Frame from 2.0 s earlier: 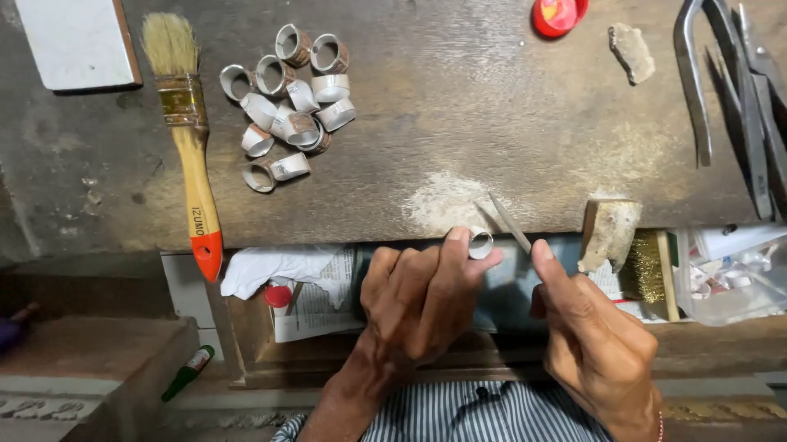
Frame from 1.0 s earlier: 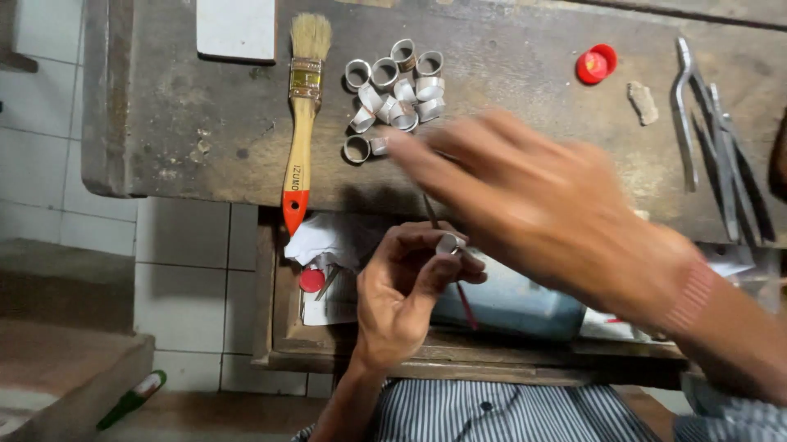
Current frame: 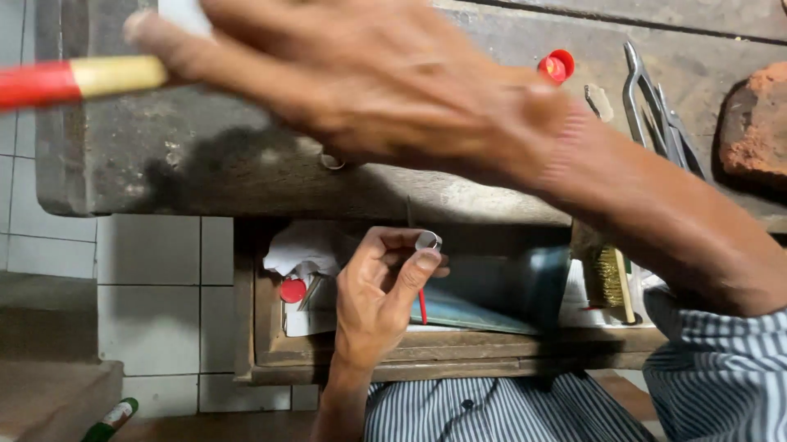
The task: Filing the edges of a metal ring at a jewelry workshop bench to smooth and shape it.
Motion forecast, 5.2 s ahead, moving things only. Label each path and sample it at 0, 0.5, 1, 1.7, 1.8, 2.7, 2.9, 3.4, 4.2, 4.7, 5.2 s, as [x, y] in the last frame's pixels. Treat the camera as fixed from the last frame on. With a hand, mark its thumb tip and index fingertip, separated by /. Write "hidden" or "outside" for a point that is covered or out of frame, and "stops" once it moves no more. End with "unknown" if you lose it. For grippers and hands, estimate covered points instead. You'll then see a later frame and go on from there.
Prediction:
needle file with red handle: [421, 289] [400, 256] [400, 215] [405, 212] [404, 214] [413, 216] [410, 220] [422, 224] stops
paintbrush with red-tipped wooden handle: [148, 72] [558, 221] [597, 229] [587, 210] [603, 252] [557, 220] [611, 265] [631, 296] [684, 272] [627, 312] [561, 254]
right hand: [219, 45]/[240, 81] [518, 234]/[506, 206] [561, 225]/[543, 201] [575, 256]/[542, 190] [549, 249]/[553, 223] [521, 222]/[518, 194] [563, 262]/[564, 229] [587, 279]/[579, 255] [643, 235]/[600, 222] [581, 306]/[582, 268] [548, 258]/[526, 211]

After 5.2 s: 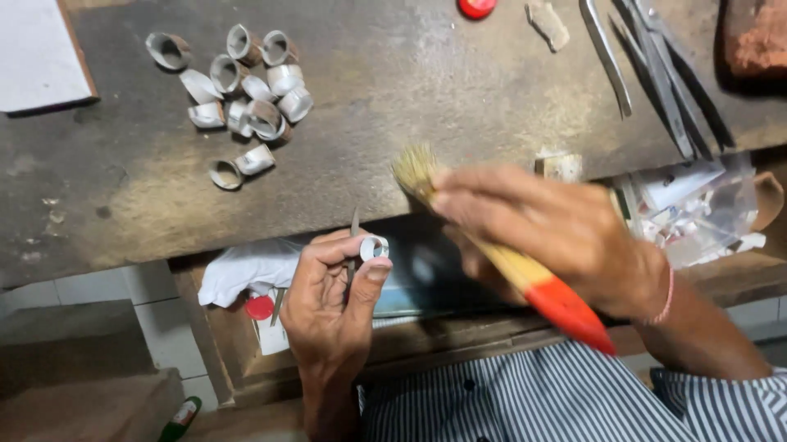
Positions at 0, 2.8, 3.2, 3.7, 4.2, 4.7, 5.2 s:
silver metal ring: [374, 248] [330, 250] [334, 254] [352, 247] [363, 245] stops
needle file with red handle: [354, 231] [309, 228] [314, 230] [335, 225] [345, 222] stops
paintbrush with red-tipped wooden handle: [504, 255] [630, 181] [702, 219] [652, 171] [640, 201] [699, 81] [683, 74]
left hand: [380, 262]/[365, 243] [337, 263]/[326, 252] [341, 262]/[332, 251] [357, 260]/[347, 250] [369, 259]/[353, 245] [373, 259]/[357, 243] [378, 259]/[361, 243]
right hand: [481, 269]/[453, 210] [568, 156]/[578, 122] [655, 209]/[621, 160] [604, 172]/[593, 137] [578, 188]/[577, 156] [637, 89]/[614, 108] [593, 104]/[575, 112]

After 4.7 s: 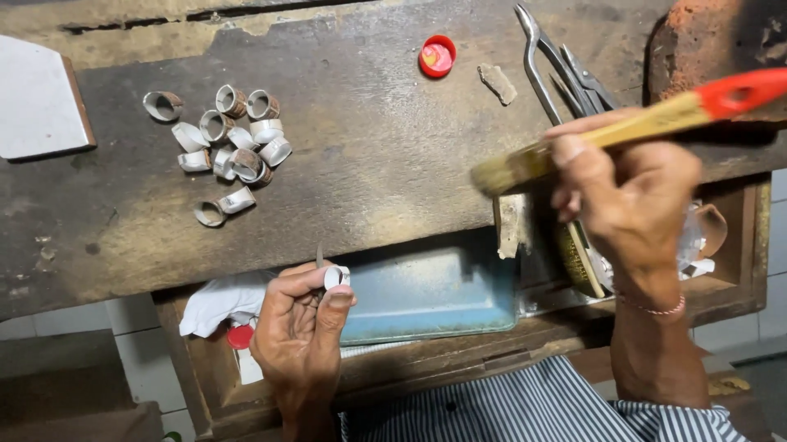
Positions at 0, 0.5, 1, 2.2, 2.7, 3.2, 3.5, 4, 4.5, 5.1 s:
silver metal ring: [337, 277] [339, 277] [345, 275] [383, 294] [363, 291] [392, 289] [418, 281] [447, 244] [441, 246] [443, 249]
needle file with red handle: [320, 258] [322, 257] [324, 263] hidden [338, 268] [368, 271] [457, 251] [459, 221] stops
paintbrush with red-tipped wooden handle: [621, 131] [607, 126] [554, 223] [118, 190] [107, 179] stops
left hand: [344, 292]/[330, 277] [348, 292]/[333, 277] [351, 291]/[341, 275] [394, 308]/[374, 291] [371, 305]/[356, 283] [398, 299]/[376, 279] [419, 297]/[401, 267] [444, 261]/[439, 229] [443, 263]/[434, 238] [444, 263]/[432, 229]
right hand: [567, 140]/[552, 154] [531, 153]/[519, 158] [491, 235]/[485, 211] [125, 207]/[65, 192] [425, 320]/[411, 298] [410, 308]/[410, 313] [454, 290]/[444, 281] [467, 252]/[468, 245] [467, 252]/[464, 246] [470, 249]/[460, 240]

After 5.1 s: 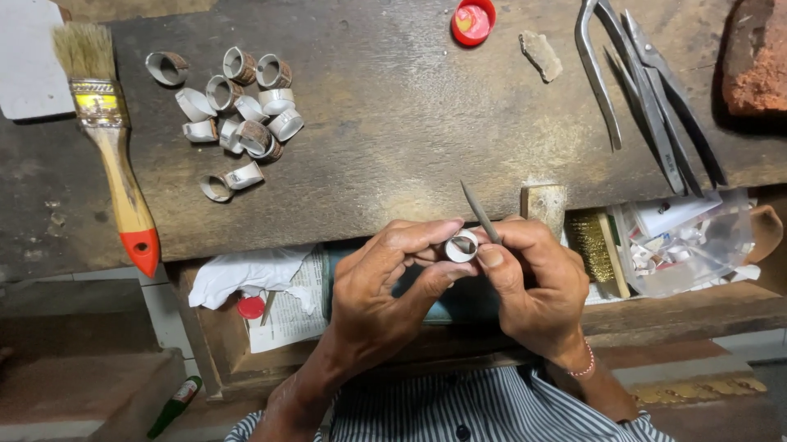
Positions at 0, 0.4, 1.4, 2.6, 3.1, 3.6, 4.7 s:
silver metal ring: [461, 247] [455, 244] [410, 223] [412, 216] stops
needle file with red handle: [481, 214] [467, 215] [445, 217] [432, 229] [409, 205] [406, 203] [406, 198]
left hand: [461, 264]/[451, 226] [459, 261]/[446, 229] [403, 226]/[417, 233] [422, 225]/[405, 211] [416, 226]/[417, 222] [414, 224]/[411, 224] [414, 223]/[406, 233]
right hand: [491, 247]/[481, 236] [483, 247]/[475, 236] [487, 270]/[469, 234] [495, 274]/[455, 242] [471, 258]/[442, 225] [456, 252]/[438, 219] [456, 251]/[438, 216]

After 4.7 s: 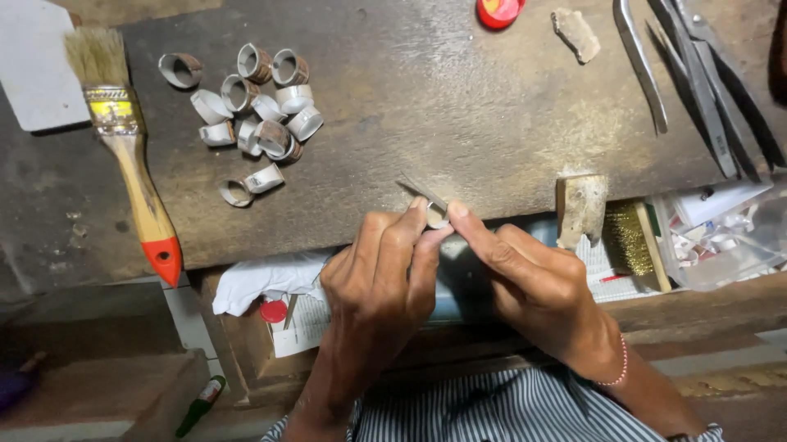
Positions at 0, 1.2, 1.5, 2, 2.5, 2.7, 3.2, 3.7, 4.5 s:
needle file with red handle: [427, 196] [429, 207] [421, 200] [445, 217] [449, 222] [418, 194] [415, 189] [422, 193] [454, 229]
left hand: [438, 224]/[430, 234] [434, 232]/[429, 220] [444, 231]/[433, 233] [441, 234]/[428, 215] [437, 234]/[425, 215] [437, 238]/[427, 222] stops
right hand: [482, 250]/[463, 214] [499, 271]/[468, 235] [487, 270]/[465, 223] [503, 283]/[475, 243] [506, 290]/[480, 248] [486, 256]/[462, 218] [482, 259]/[463, 212] [494, 252]/[467, 218] [520, 281]/[491, 250]

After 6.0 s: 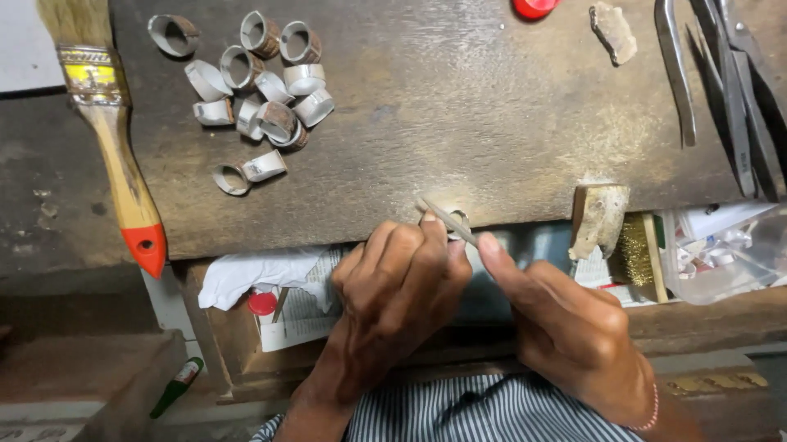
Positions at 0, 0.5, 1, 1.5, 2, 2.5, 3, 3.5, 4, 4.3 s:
needle file with red handle: [449, 221] [440, 206] [427, 182] [420, 189] [440, 193] [455, 212] [439, 205] [436, 188] [458, 211] [444, 198]
left hand: [452, 239]/[439, 232] [453, 241]/[440, 225] [453, 238]/[443, 230] [450, 241]/[441, 231] [456, 236]/[443, 226] [470, 234]/[451, 227] [461, 238]/[447, 223] [459, 240]/[446, 221] [471, 238]/[451, 220] [463, 243]/[449, 219]
right hand: [518, 289]/[487, 249] [509, 274]/[477, 238] [496, 254]/[470, 212] [494, 258]/[470, 212] [512, 266]/[483, 223] [520, 273]/[494, 238] [516, 269]/[485, 230] [503, 259]/[478, 219] [514, 284]/[495, 237] [520, 262]/[485, 225]

